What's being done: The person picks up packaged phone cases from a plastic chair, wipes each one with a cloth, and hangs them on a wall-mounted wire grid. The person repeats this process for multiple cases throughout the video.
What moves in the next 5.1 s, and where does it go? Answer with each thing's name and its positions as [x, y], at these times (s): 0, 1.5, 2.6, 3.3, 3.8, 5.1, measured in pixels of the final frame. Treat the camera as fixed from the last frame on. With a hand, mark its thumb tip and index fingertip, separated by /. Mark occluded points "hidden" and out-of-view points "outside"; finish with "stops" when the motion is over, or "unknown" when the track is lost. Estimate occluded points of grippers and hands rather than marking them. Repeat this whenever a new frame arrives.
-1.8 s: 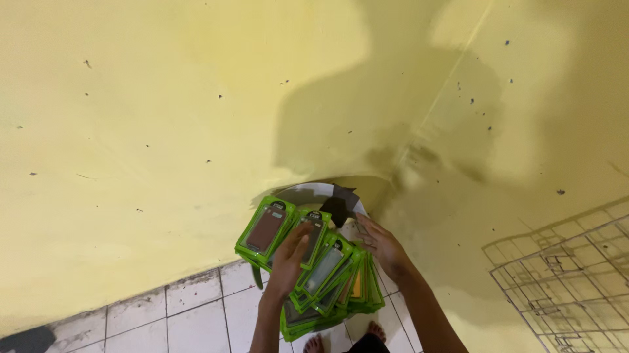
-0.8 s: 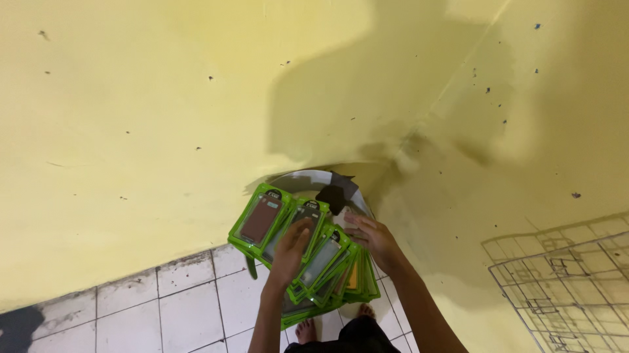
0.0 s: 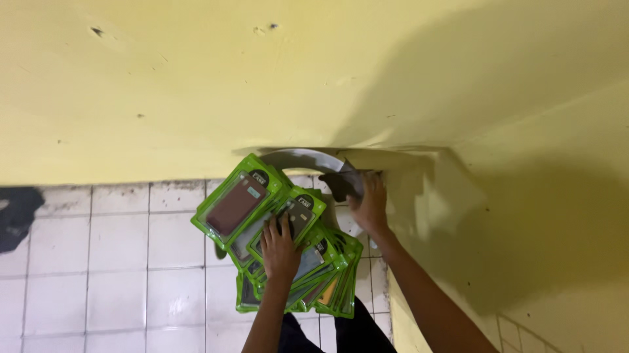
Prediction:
black phone case in green package: [289, 226] [252, 331] [188, 292] [210, 350] [187, 343] [296, 288]
dark gray cloth: [344, 182] outside [291, 318] [253, 280] [147, 329] [345, 184]
left hand: [306, 244]/[283, 213] [217, 318]/[264, 297] [144, 267]/[192, 249] [190, 296]/[239, 282] [142, 293]/[185, 253] [276, 261]/[296, 258]
right hand: [349, 197]/[365, 170] outside [295, 349]/[289, 318] [249, 311]/[258, 273] outside/[114, 316] [337, 201]/[341, 188]

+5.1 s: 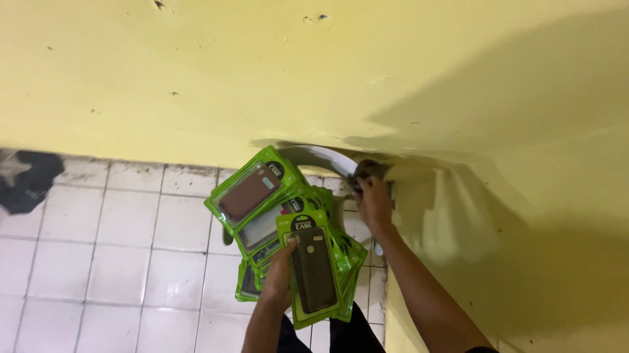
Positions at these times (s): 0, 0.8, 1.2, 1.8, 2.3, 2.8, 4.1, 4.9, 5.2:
black phone case in green package: [311, 269] [252, 290] [82, 327] outside outside outside outside stops
left hand: [293, 241]/[313, 240] [218, 279]/[228, 265] outside/[11, 322] outside outside unknown
right hand: [356, 192]/[361, 179] [253, 261]/[253, 248] [63, 312]/[63, 300] outside outside outside outside [239, 259]/[244, 251] [258, 241]/[262, 236]

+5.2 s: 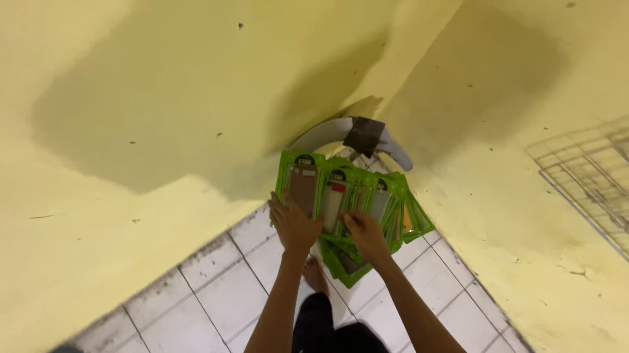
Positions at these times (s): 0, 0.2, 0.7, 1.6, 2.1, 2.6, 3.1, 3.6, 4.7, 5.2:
maroon phone case in green package: [302, 186] [302, 186] [334, 174] [316, 215] [362, 207] [280, 268] [263, 286] [276, 304] [311, 254] [373, 174]
dark gray cloth: [364, 135] [364, 135] [364, 135] [361, 116] [363, 167] [311, 285] [350, 257] [305, 323] [339, 280] [415, 190]
left hand: [322, 215]/[282, 189] [319, 208]/[283, 187] [346, 205]/[315, 183] [304, 221]/[305, 216] [337, 208]/[335, 187] [241, 280]/[267, 239] [219, 292]/[239, 260] [234, 306]/[268, 266] [280, 250]/[296, 219] [364, 176]/[327, 170]
right hand: [345, 215]/[342, 213] [345, 207]/[342, 207] [342, 188]/[343, 182] [366, 115]/[364, 105] [369, 208]/[365, 165] [315, 341]/[283, 313] [374, 237]/[360, 219] [318, 302]/[294, 271] [344, 312]/[319, 272] [405, 206]/[395, 192]

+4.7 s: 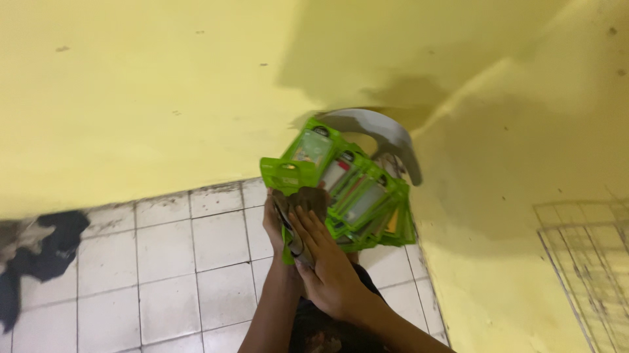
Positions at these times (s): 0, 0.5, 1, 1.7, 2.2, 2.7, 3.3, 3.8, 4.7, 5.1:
maroon phone case in green package: [293, 208] [353, 177] [341, 177] [315, 173] [357, 221] [346, 227] [285, 241] [200, 297] [53, 202] [1, 115]
dark gray cloth: [303, 216] [395, 202] [443, 150] [401, 178] [406, 117] [386, 131] [385, 149] stops
left hand: [269, 194]/[294, 176] [369, 163]/[339, 143] [352, 168]/[341, 153] [317, 158]/[333, 143] [350, 199]/[359, 193] [337, 203]/[349, 197] [256, 243]/[271, 226] [135, 347]/[157, 315] outside outside
right hand: [296, 259]/[291, 215] [395, 210]/[392, 196] [435, 168]/[428, 160] [421, 199]/[408, 173] [414, 131]/[412, 110] [389, 159]/[387, 134] [296, 207]/[285, 195] [181, 296]/[189, 303] outside outside

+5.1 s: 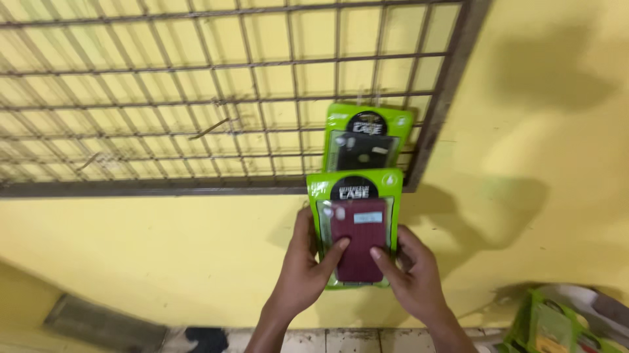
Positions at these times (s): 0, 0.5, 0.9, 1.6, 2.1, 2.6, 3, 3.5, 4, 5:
maroon phone case in green package: [356, 230] [364, 183] [365, 171] [363, 173] [295, 152] hidden hidden hidden hidden hidden
cartoon phone case in green package: [550, 329] [550, 329] [550, 329] [550, 329] [550, 329] [550, 329] [550, 329] outside [624, 290] outside
dark gray cloth: [606, 306] [606, 306] [606, 306] [606, 306] [606, 306] [606, 306] [606, 306] [606, 306] [606, 306] [597, 282]
left hand: [346, 242]/[332, 206] [345, 191]/[318, 142] [340, 182]/[309, 140] [341, 202]/[317, 161] [371, 325]/[374, 317] outside [526, 352]/[521, 341] [535, 335]/[524, 308] [558, 340]/[530, 309] [625, 345]/[606, 334]
right hand: [373, 251]/[372, 233] [374, 206]/[377, 186] [367, 193]/[386, 177] [374, 202]/[395, 168] [432, 333]/[444, 318] outside outside [557, 348]/[564, 340] outside/[580, 342] [628, 295]/[618, 273]

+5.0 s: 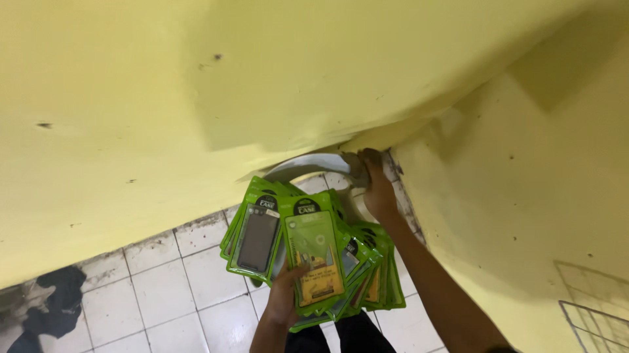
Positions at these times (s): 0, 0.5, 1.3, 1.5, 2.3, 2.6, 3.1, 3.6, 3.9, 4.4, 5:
cartoon phone case in green package: [313, 253] [332, 280] [202, 277] [236, 290] [204, 328] [193, 293] [225, 293] [288, 280] [296, 247] [317, 262] [309, 270]
dark gray cloth: [360, 167] [345, 240] [319, 293] [344, 261] [272, 268] [193, 300] [324, 290] [348, 274] [329, 285] [391, 158] [368, 169]
left hand: [306, 266]/[310, 249] [319, 270]/[349, 272] [163, 274]/[216, 260] [225, 306]/[220, 257] [166, 328]/[211, 306] [169, 314]/[201, 268] [203, 316]/[175, 268] [272, 284]/[301, 278] [273, 257]/[298, 243] [297, 270]/[321, 263] [289, 276]/[314, 269]
right hand: [372, 182]/[369, 158] [333, 296]/[357, 245] outside/[300, 307] [317, 330]/[308, 309] outside/[229, 320] outside/[117, 351] [283, 338]/[297, 304] [320, 348]/[308, 306] [342, 334]/[328, 300] [377, 175]/[380, 151] [351, 212]/[356, 183]

